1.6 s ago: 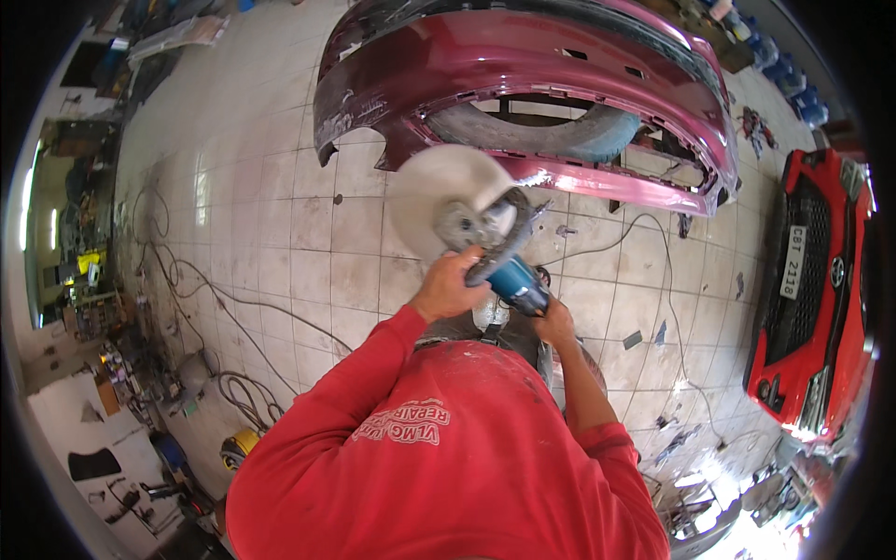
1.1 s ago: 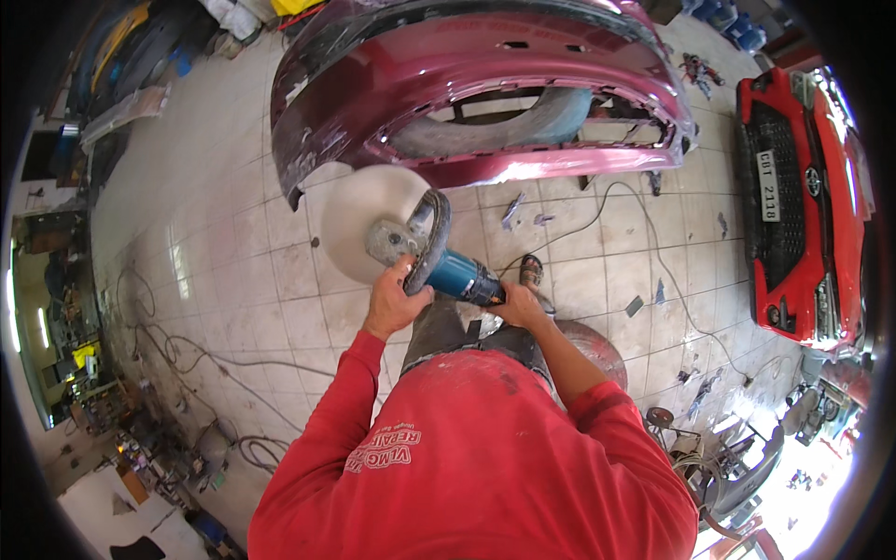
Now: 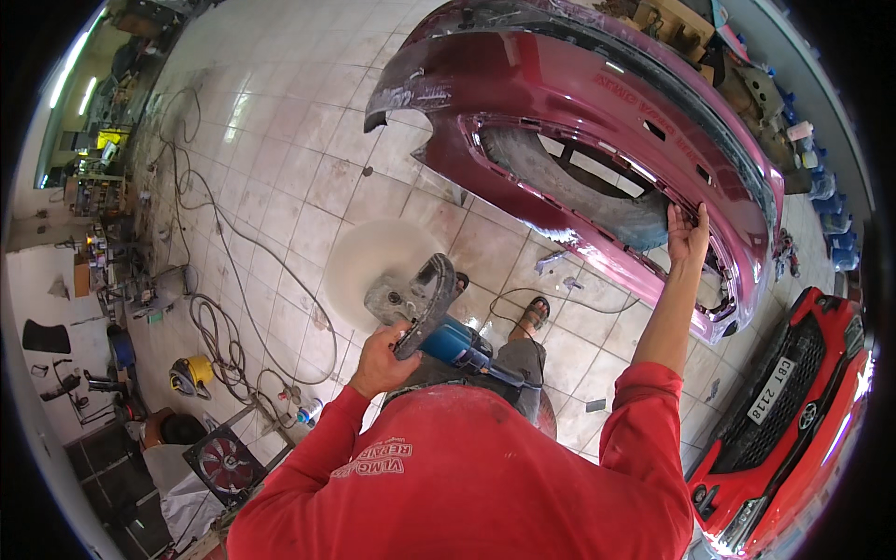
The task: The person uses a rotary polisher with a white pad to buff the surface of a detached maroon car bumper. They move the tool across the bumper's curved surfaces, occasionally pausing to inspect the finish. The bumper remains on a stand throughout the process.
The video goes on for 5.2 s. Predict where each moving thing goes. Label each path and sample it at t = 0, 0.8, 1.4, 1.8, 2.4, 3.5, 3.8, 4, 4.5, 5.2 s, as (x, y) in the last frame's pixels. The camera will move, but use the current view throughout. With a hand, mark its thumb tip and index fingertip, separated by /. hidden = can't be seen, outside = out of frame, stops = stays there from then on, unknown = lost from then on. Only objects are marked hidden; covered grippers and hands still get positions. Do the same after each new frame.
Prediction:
teal rotary polisher with white pad: (420, 315) (394, 319) (395, 312) (395, 314) (394, 322) (393, 306) (392, 282) (396, 265) (422, 232) (462, 248)
maroon car bumper: (602, 119) (597, 98) (612, 100) (605, 115) (588, 107) (586, 108) (597, 93) stops
left hand: (417, 353)/(412, 333) (398, 354)/(391, 334) (395, 346)/(388, 324) (393, 348)/(387, 328) (391, 355)/(384, 336) (390, 341)/(385, 321) (384, 316)/(382, 295) (380, 293)/(381, 272) (412, 275)/(416, 258) (464, 318)/(475, 306)
right hand: (702, 203)/(693, 199) (680, 175)/(679, 162) (665, 156)/(675, 142) (686, 177)/(690, 161) (650, 167)/(658, 159) (663, 170)/(653, 162) (654, 202)/(643, 195) (494, 308)/(509, 280) (439, 315)/(459, 302) (451, 324)/(469, 312)

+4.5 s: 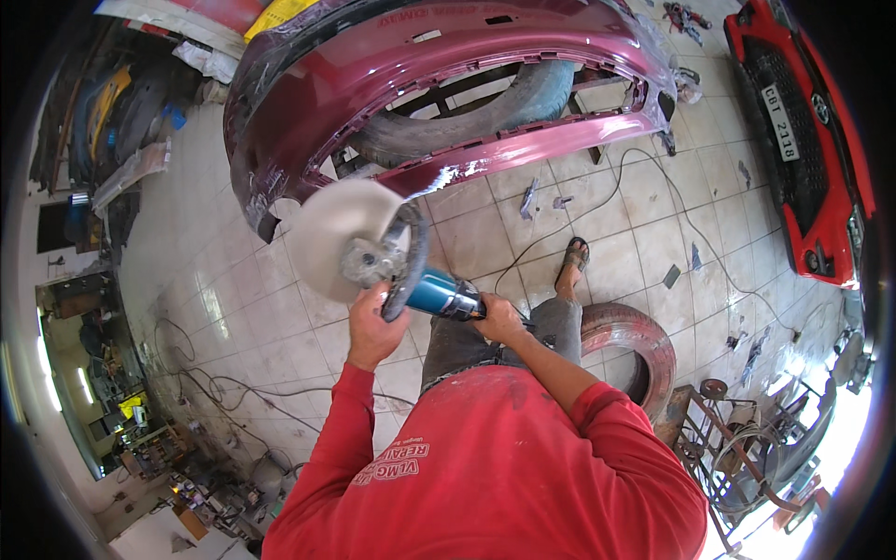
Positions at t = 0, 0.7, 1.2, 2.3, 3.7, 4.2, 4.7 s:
teal rotary polisher with white pad: (389, 269) (432, 253) (507, 213) (590, 184) (510, 226) (386, 277) (434, 261)
left hand: (403, 306)/(393, 291) (472, 303)/(470, 285) (558, 269)/(562, 250) (648, 235)/(648, 203) (567, 279)/(568, 258) (412, 325)/(404, 305) (481, 308)/(477, 283)
right hand: (467, 321)/(475, 297) (487, 320)/(494, 299) (499, 306)/(503, 298) (550, 288)/(547, 276) (515, 311)/(517, 296) (460, 320)/(461, 298) (492, 326)/(498, 308)

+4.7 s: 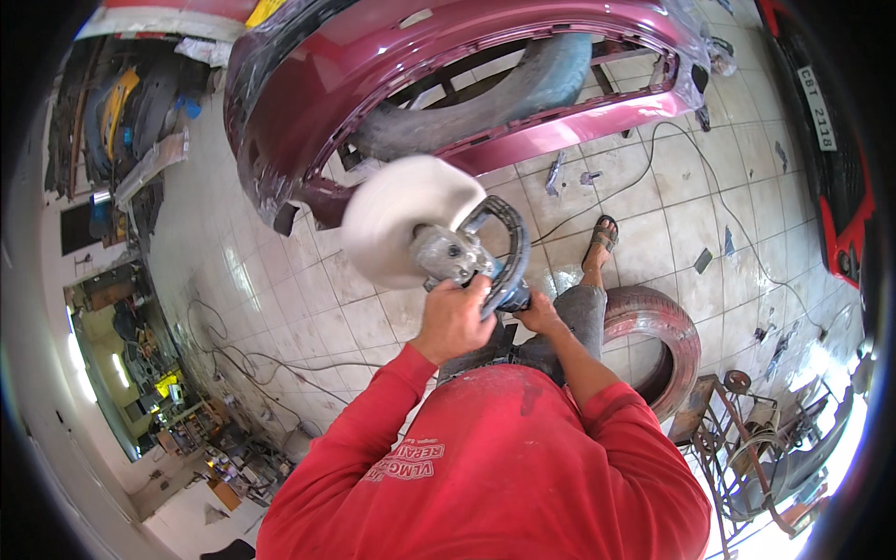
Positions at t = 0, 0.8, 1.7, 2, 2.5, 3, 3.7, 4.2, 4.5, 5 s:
teal rotary polisher with white pad: (448, 252) (548, 210) (484, 247) (429, 263) (416, 264) (493, 243) (447, 265) (569, 209) (609, 185) (622, 174)
left hand: (490, 311)/(486, 286) (607, 275)/(613, 248) (528, 320)/(526, 288) (457, 328)/(449, 302) (439, 318)/(428, 296) (516, 313)/(515, 287) (482, 315)/(471, 291) (633, 266)/(630, 233) (682, 238)/(670, 206) (704, 222)/(686, 198)
right hand: (511, 314)/(518, 295) (552, 298)/(553, 286) (532, 310)/(536, 295) (510, 308)/(509, 290) (502, 298)/(500, 279) (548, 296)/(551, 282) (528, 295)/(525, 275) (608, 283)/(604, 266) (628, 273)/(626, 253) (635, 267)/(637, 255)

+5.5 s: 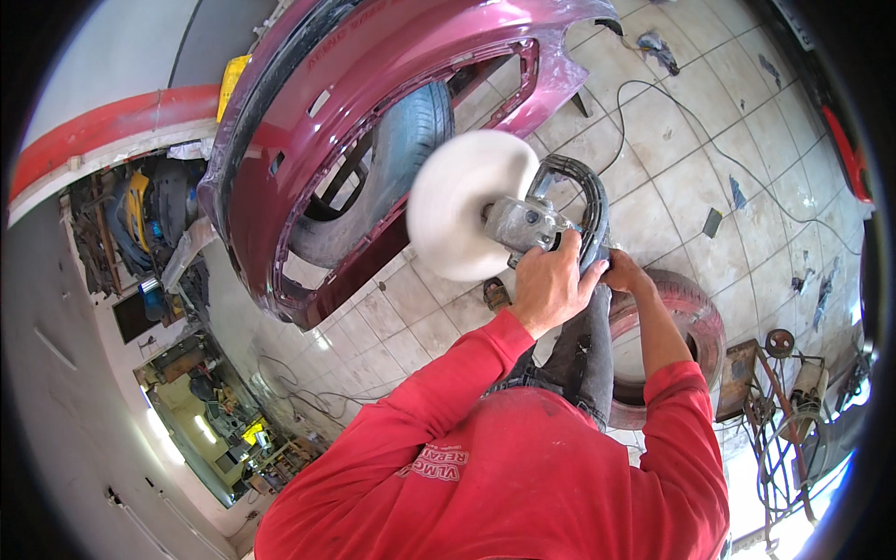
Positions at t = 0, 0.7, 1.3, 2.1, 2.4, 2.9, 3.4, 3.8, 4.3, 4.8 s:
teal rotary polisher with white pad: (521, 224) (419, 318) (372, 334) (499, 253) (397, 234) (304, 190) (280, 171) (405, 42) (321, 92) (231, 242)
left hand: (602, 267)/(575, 243) (445, 360)/(428, 348) (383, 371)/(367, 359) (515, 313)/(494, 282) (386, 259)/(378, 242) (254, 190)/(264, 184) (240, 172)/(232, 164) (367, 2)/(350, 9) (283, 61)/(282, 74) (207, 244)/(213, 250)
right hand: (592, 280)/(591, 258) (510, 314)/(502, 300) (469, 322)/(457, 307) (603, 308)/(608, 277) (551, 257)/(557, 217) (432, 214)/(459, 172) (395, 214)/(441, 176) (537, 134)/(570, 128) (446, 172)/(485, 155) (310, 271)/(319, 222)

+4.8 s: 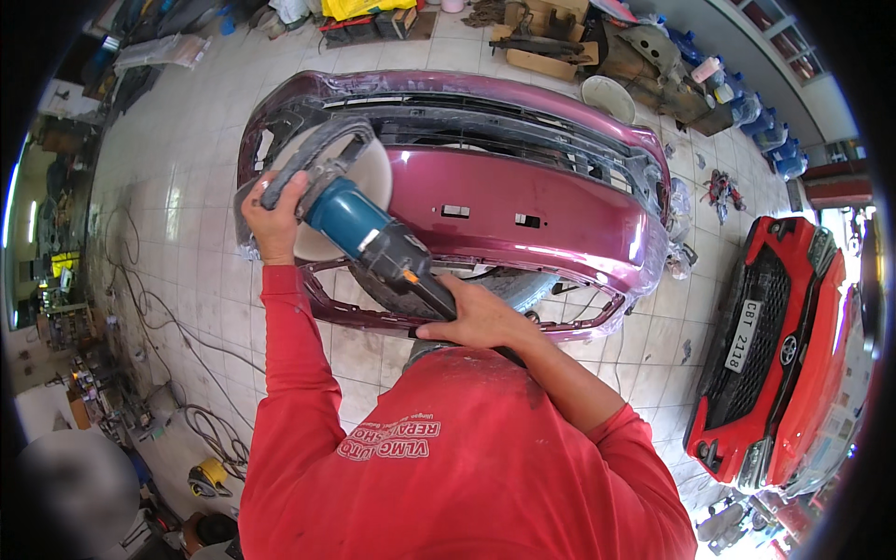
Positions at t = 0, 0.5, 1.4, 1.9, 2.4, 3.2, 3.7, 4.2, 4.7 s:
teal rotary polisher with white pad: (340, 210) (524, 234) (461, 239) (378, 219) (614, 270) (568, 250) (397, 232) (345, 235) (549, 284)
left hand: (304, 172)/(293, 176) (556, 215)/(537, 205) (470, 215)/(458, 203) (341, 185)/(334, 188) (651, 264)/(637, 246) (614, 248)/(596, 229) (366, 203)/(355, 207) (310, 213)/(297, 190) (595, 283)/(608, 245)
right hand: (425, 335)/(434, 285) (557, 370)/(559, 343) (515, 366)/(523, 336) (454, 341)/(465, 299) (594, 384)/(593, 363) (571, 380)/(567, 355) (486, 341)/(479, 310) (452, 336)/(442, 308) (559, 405)/(552, 385)

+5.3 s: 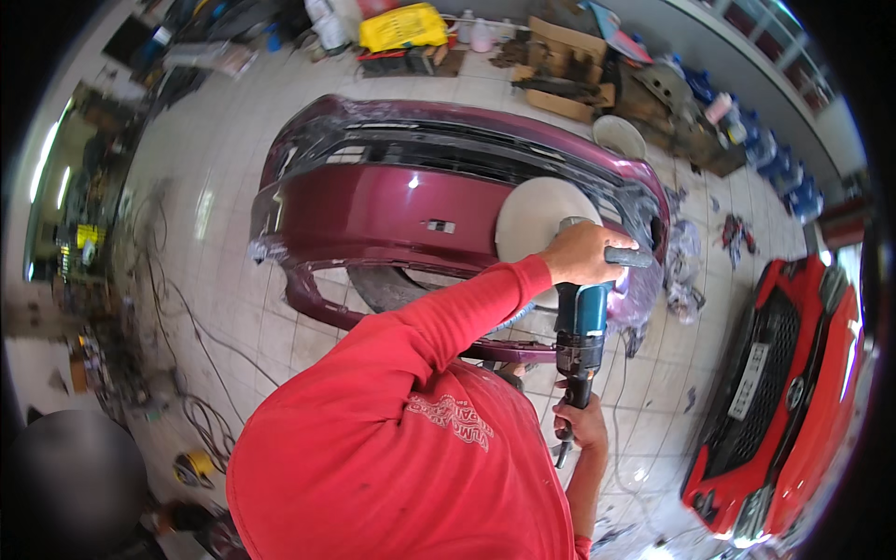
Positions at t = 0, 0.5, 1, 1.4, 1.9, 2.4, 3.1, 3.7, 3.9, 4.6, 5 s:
teal rotary polisher with white pad: (574, 273) (389, 222) (346, 215) (502, 249) (579, 262) (420, 240) (391, 274) (594, 282) (621, 288) (387, 258) (377, 272)
left hand: (616, 270)/(628, 246) (388, 188)/(386, 157) (340, 178)/(338, 151) (533, 221)/(537, 188) (618, 254)/(625, 226) (414, 213)/(411, 177) (377, 260)/(367, 225) (637, 280)/(647, 255) (664, 287)/(673, 264) (378, 243)/(374, 211) (366, 257)/(363, 227)
right hand: (555, 410)/(557, 386) (466, 343)/(467, 326) (431, 320)/(432, 304) (539, 384)/(538, 368) (577, 400)/(576, 378) (487, 364)/(488, 345) (462, 373)/(469, 352) (572, 404)/(571, 388) (593, 408)/(591, 392) (473, 371)/(476, 357) (458, 381)/(464, 364)

